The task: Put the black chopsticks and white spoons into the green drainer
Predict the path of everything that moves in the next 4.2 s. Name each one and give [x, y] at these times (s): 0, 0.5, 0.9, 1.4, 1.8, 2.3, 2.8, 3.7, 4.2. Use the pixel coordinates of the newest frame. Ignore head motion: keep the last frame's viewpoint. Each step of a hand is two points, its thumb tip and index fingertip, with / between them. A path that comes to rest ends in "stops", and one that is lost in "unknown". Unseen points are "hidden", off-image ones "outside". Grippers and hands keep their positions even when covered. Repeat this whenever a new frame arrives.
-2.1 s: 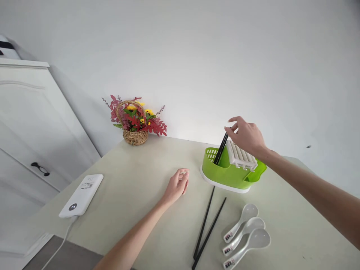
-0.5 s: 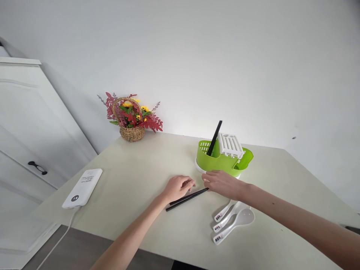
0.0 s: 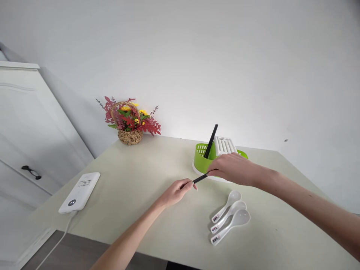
pair of black chopsticks: [198, 179] [200, 176] [199, 175] [198, 176] [201, 167] [212, 139] [210, 140] hidden hidden
white spoon: [232, 225] [232, 225] [232, 225] [232, 225] [232, 225] [232, 225] [232, 225] [234, 227] [242, 148]
left hand: [193, 183]/[196, 191] [197, 188]/[201, 189] [197, 190]/[200, 191] [197, 190]/[200, 192] [195, 190]/[197, 188] [194, 185]/[195, 187] stops
right hand: [210, 171]/[218, 180] [205, 165]/[209, 172] [203, 163]/[208, 170] [203, 163]/[206, 169] [213, 143]/[218, 150] [220, 121]/[223, 126] [218, 130]/[219, 129] [244, 213]/[257, 225] [263, 145]/[265, 153]

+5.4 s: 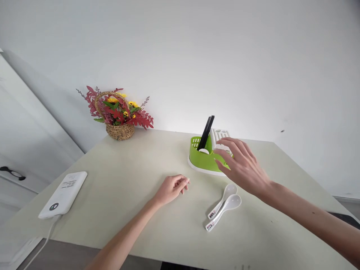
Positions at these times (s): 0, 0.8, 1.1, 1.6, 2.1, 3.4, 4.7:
white spoon: [224, 209] [225, 229] [223, 162] [194, 140] [198, 136] [196, 148] hidden
right hand: [221, 158]/[214, 156] [233, 204]/[244, 217] [245, 154]/[249, 167] [203, 133]/[208, 138] [204, 131]/[209, 136] [233, 188]/[233, 191] [192, 140]/[190, 143]

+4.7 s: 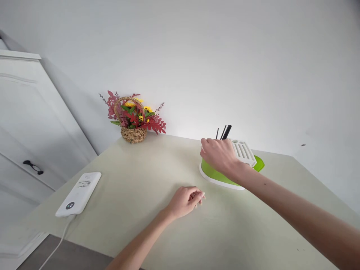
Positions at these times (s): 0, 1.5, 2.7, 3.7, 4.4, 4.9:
green drainer with white rack: [231, 167] [267, 163] [281, 161] stops
bundle of black chopsticks: [225, 133] [264, 139] [274, 138] stops
white spoon: hidden [273, 159] [285, 158] stops
white spoon: hidden [261, 156] [272, 154] stops
white spoon: hidden [252, 150] [262, 149] stops
left hand: [205, 193]/[204, 203] [204, 191]/[204, 199] [198, 169]/[197, 176] [199, 172]/[198, 175] [199, 175]/[198, 177] [200, 178]/[199, 181]
right hand: [210, 148]/[208, 150] [286, 151]/[277, 142] [219, 183]/[216, 171] stops

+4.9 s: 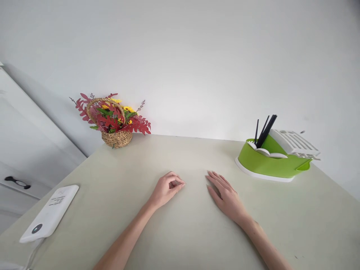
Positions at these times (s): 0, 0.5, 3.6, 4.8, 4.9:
green drainer with white rack: [274, 158] [274, 158] [212, 174] [206, 183] [206, 183]
bundle of black chopsticks: [265, 132] [265, 132] [199, 148] [191, 149] [188, 149]
white spoon: [278, 155] [278, 155] [200, 174] [186, 180] [186, 180]
white spoon: [263, 151] [263, 151] [188, 170] [175, 173] [175, 173]
white spoon: [253, 146] [253, 146] [182, 162] [171, 165] [171, 165]
left hand: [185, 185]/[185, 187] [185, 185]/[185, 186] [191, 196]/[179, 164] [206, 139]/[202, 142] [202, 136]/[199, 141]
right hand: [210, 188]/[206, 176] [210, 188]/[206, 177] [244, 174]/[233, 162] [231, 178]/[222, 167] unknown

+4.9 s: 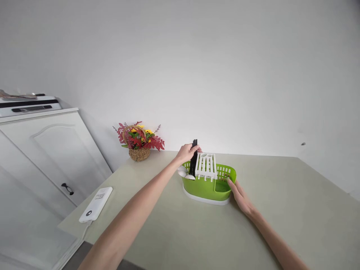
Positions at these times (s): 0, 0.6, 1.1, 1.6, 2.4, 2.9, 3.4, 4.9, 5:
bundle of black chopsticks: [193, 157] [156, 157] [135, 208] [133, 211] [134, 209] [135, 210] [136, 210] [134, 213] [134, 213]
left hand: [202, 147]/[201, 151] [140, 149]/[144, 146] [150, 181]/[146, 183] [156, 185]/[153, 188] [157, 180]/[156, 178] unknown

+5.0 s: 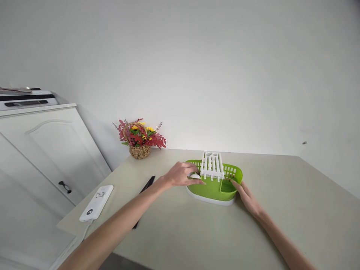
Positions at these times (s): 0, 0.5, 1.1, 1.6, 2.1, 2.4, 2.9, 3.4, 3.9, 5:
green drainer with white rack: [213, 182] [213, 182] [213, 182] [213, 182] [213, 182] [213, 182] [213, 182] [213, 182] [213, 182] [206, 175]
bunch of white spoons: [194, 175] [195, 178] [196, 177] [175, 152] [161, 172] [159, 193] [156, 201] [157, 202] [158, 203] [158, 208]
left hand: [204, 185]/[199, 178] [203, 186]/[197, 181] [201, 177]/[199, 175] [170, 137]/[174, 146] [158, 156]/[158, 170] [166, 173]/[158, 184] [166, 184]/[157, 189] [167, 182]/[160, 185] [167, 176]/[159, 180] [211, 167]/[211, 153]

